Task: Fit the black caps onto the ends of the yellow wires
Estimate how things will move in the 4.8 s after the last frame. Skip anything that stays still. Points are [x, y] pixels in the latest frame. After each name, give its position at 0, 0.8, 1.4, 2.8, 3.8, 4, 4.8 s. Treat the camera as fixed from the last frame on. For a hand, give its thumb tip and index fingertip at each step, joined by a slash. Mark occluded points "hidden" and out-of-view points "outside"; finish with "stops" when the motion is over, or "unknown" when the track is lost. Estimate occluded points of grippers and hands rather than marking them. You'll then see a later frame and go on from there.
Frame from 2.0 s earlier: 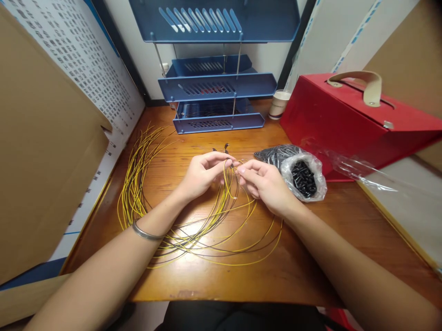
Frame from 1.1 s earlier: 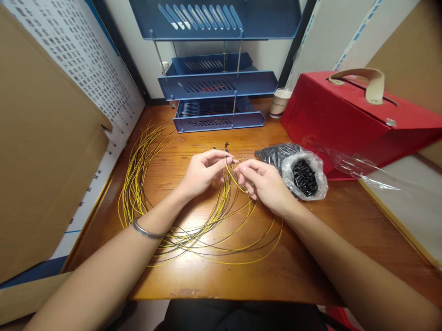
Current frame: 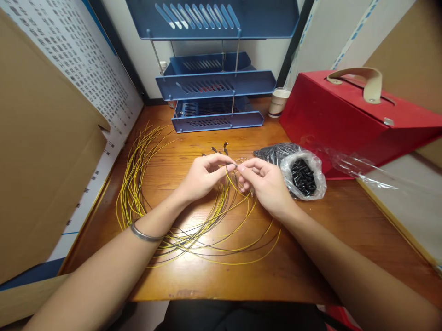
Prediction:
yellow and black wire lead: [245, 195] [247, 195] [243, 185] [247, 196] [229, 204] [223, 208] [229, 213]
left hand: [240, 167]/[235, 167] [240, 167]/[234, 167] [229, 155]/[224, 156] [240, 169]/[236, 169] [232, 159]/[235, 157] [236, 163]/[237, 161] [233, 161]/[229, 163]

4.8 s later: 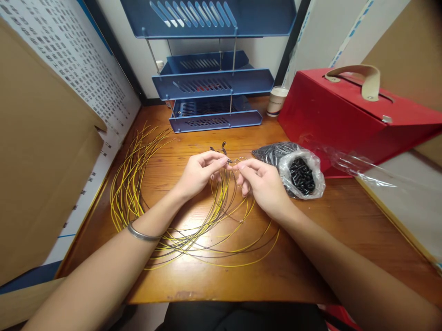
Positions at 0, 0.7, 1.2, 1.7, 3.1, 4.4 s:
yellow and black wire lead: [227, 213] [234, 212] [237, 219] [215, 208] [209, 207] [205, 209]
left hand: [232, 160]/[228, 163] [233, 161]/[227, 164] [237, 165]/[230, 167] [226, 151]/[219, 154] [229, 157]/[224, 160] [225, 151]/[217, 155]
right hand: [237, 165]/[232, 170] [234, 166]/[234, 175] [234, 167]/[237, 175] [230, 170]/[230, 173] [237, 165]/[239, 170] [233, 168]/[235, 172]

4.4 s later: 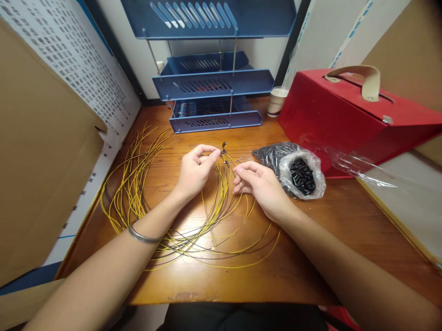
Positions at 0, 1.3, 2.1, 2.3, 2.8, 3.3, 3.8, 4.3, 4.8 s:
small black cap: [234, 169] [237, 166] [239, 164] [240, 163] [235, 165] [232, 168] [232, 163] [246, 157] [246, 158]
yellow and black wire lead: [205, 210] [200, 216] [198, 217] [197, 215] [192, 218] [186, 217] [186, 220] [200, 192] [198, 192]
left hand: [225, 152]/[217, 155] [228, 157]/[224, 159] [230, 159]/[231, 159] [231, 163]/[233, 160] [231, 173]/[234, 163] [227, 173]/[231, 173] [223, 168]/[228, 168] [207, 154]/[207, 163] [162, 156]/[153, 156]
right hand: [234, 168]/[236, 172] [236, 167]/[239, 171] [238, 165]/[241, 169] [238, 164]/[242, 168] [236, 164]/[238, 169] [231, 169]/[234, 169] [233, 167]/[233, 165] [242, 159]/[247, 156] [244, 159]/[246, 157]

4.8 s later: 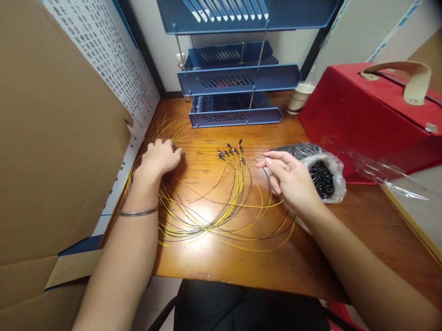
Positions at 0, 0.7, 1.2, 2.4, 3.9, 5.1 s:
small black cap: [265, 157] [259, 161] [249, 166] hidden [269, 157] [262, 165]
yellow and black wire lead: [214, 186] [223, 197] [214, 208] [207, 191] [204, 179] [204, 174]
left hand: [181, 149]/[172, 148] [239, 161]/[236, 159] [233, 158]/[227, 163] [186, 147]/[177, 144] [159, 148]/[155, 149] [152, 157]/[151, 154]
right hand: [264, 159]/[265, 156] [257, 162]/[257, 160] [246, 170]/[247, 168] [246, 194]/[244, 196] [268, 157]/[269, 157] [261, 167]/[259, 168]

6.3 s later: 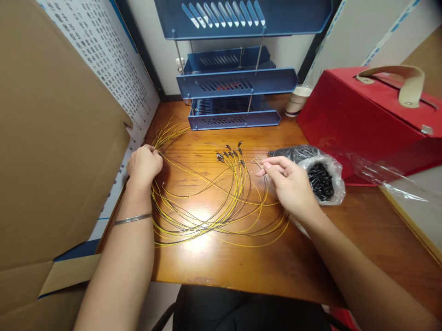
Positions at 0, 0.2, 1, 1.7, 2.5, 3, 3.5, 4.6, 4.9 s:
yellow and black wire lead: [204, 177] [203, 177] [203, 177] [203, 177] [202, 180] [175, 192] [175, 183] [182, 180] [184, 176]
left hand: [156, 152]/[155, 150] [155, 151]/[155, 150] [155, 150]/[155, 151] [157, 151]/[159, 152] [163, 149]/[159, 148] [167, 144]/[167, 147] [167, 144]/[169, 148] [173, 139]/[165, 153] [174, 139]/[174, 152]
right hand: [263, 163]/[261, 165] [265, 161]/[263, 164] [265, 161]/[263, 163] [266, 161]/[263, 163] [261, 166]/[257, 166] [183, 158]/[183, 153] [169, 145]/[168, 149] [192, 136]/[189, 141] [198, 135]/[196, 141]

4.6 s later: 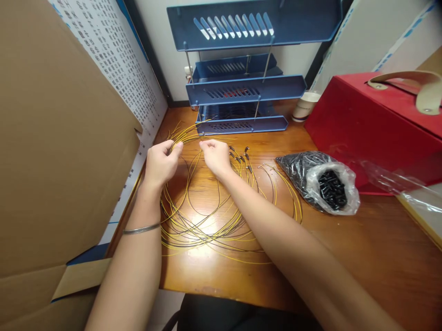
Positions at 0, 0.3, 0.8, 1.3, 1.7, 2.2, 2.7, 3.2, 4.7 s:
yellow and black wire lead: [189, 185] [192, 181] [190, 182] [188, 183] [190, 180] [192, 177] [193, 177] [195, 171] [215, 167]
left hand: [182, 145]/[174, 158] [182, 144]/[182, 158] [178, 138]/[183, 145] [177, 140]/[178, 148] [178, 141]/[179, 149] [175, 140]/[177, 148] [171, 148]/[151, 138] [198, 164]/[194, 169] [190, 159]/[185, 163]
right hand: [200, 141]/[197, 146] [206, 141]/[203, 146] [200, 144]/[198, 149] [201, 141]/[198, 147] [205, 139]/[201, 145] [209, 138]/[205, 143] [209, 137]/[206, 142] [204, 133]/[207, 131] [280, 170]/[275, 162]

